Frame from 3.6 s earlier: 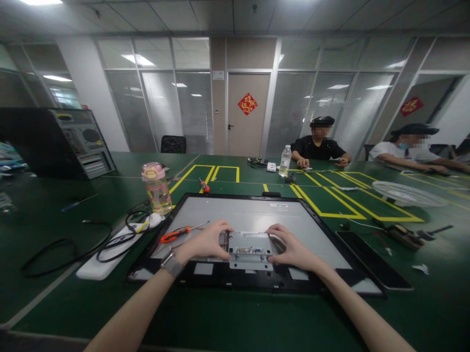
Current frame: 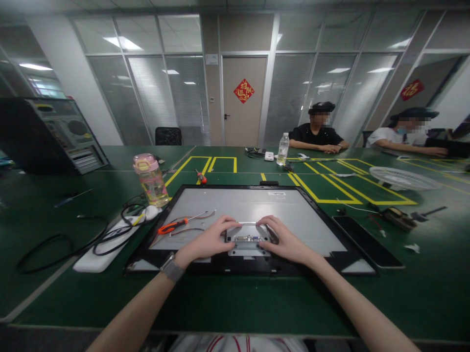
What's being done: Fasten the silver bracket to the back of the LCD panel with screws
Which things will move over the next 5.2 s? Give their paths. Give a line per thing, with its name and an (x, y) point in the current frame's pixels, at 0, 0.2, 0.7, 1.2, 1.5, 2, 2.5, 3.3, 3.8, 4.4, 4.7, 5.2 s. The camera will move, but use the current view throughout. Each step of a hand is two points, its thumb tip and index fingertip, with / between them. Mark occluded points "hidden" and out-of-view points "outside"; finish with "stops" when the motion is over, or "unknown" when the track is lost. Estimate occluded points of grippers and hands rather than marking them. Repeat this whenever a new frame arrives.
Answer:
left hand: (233, 245)/(244, 227) (233, 246)/(243, 228) (235, 244)/(239, 244) (237, 241)/(240, 246) (231, 231)/(234, 233) (235, 238)/(237, 240) (236, 244)/(236, 252) (236, 246)/(234, 250) (234, 246)/(234, 252) (239, 241)/(239, 247) (261, 247)/(259, 250) (258, 244)/(256, 249)
right hand: (261, 243)/(257, 228) (260, 244)/(256, 228) (261, 245)/(256, 228) (262, 237)/(257, 225) (262, 237)/(257, 225) (262, 237)/(257, 225) (262, 238)/(257, 226) (261, 238)/(257, 226) (261, 238)/(257, 226) (264, 231)/(257, 225) stops

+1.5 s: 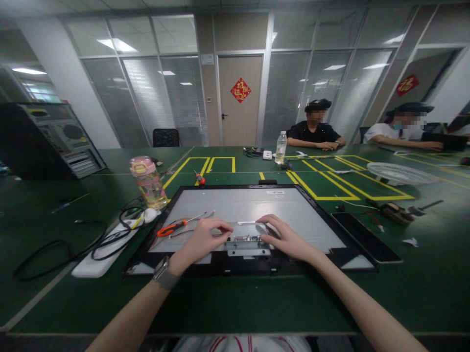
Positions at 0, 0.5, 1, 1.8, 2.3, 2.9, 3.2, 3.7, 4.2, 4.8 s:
orange and black screwdriver: (179, 225) (179, 225) (179, 225) (179, 225) (179, 225) (179, 225) (179, 225) (179, 225) (179, 225) (188, 215)
left hand: (229, 232)/(233, 234) (234, 238)/(236, 241) (235, 244)/(236, 252) (235, 246)/(233, 251) (234, 246)/(233, 252) (238, 241)/(239, 247) (260, 246)/(259, 249) (258, 243)/(256, 249) (224, 210)/(224, 214) (195, 209)/(194, 210)

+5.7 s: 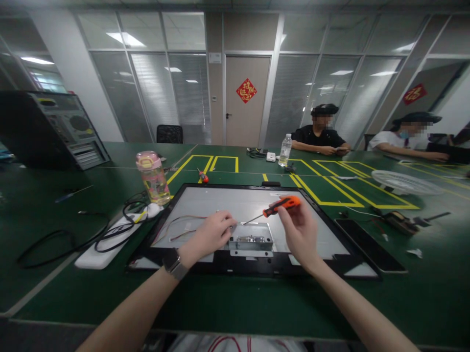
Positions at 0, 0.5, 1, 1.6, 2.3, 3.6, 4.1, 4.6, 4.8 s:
orange and black screwdriver: (272, 210) (256, 221) (256, 221) (247, 220) (252, 220) stops
left hand: (228, 229)/(238, 227) (228, 229)/(241, 224) (228, 229)/(241, 225) (228, 229)/(240, 226) (227, 234)/(243, 225) (233, 249)/(243, 223) (233, 249)/(243, 222) (237, 227)/(242, 223) (236, 224)/(239, 222)
right hand: (280, 209)/(281, 201) (258, 214)/(260, 204) (259, 212)/(262, 203) (247, 211)/(243, 199) (256, 207)/(251, 201) (255, 211)/(252, 204) (260, 208)/(253, 201) (262, 206)/(254, 203) (263, 205)/(254, 200)

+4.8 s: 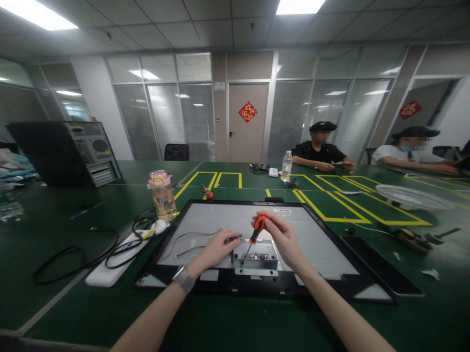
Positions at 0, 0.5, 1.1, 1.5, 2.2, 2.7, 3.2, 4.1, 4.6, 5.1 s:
left hand: (240, 241)/(243, 238) (241, 252)/(243, 238) (243, 247)/(243, 237) (240, 268)/(242, 237) (235, 267)/(240, 236) stops

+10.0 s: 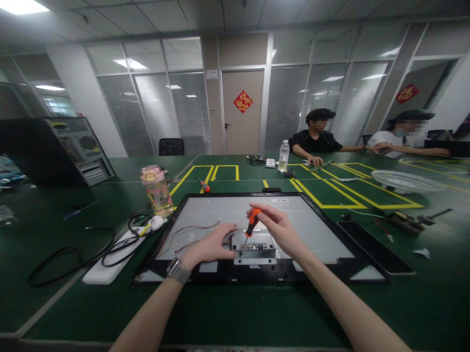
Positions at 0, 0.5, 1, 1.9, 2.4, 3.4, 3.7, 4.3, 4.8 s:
right hand: (258, 214)/(250, 206) (253, 219)/(249, 213) (253, 217)/(244, 213) (253, 221)/(247, 213) (258, 219)/(249, 205) (257, 225)/(246, 210) stops

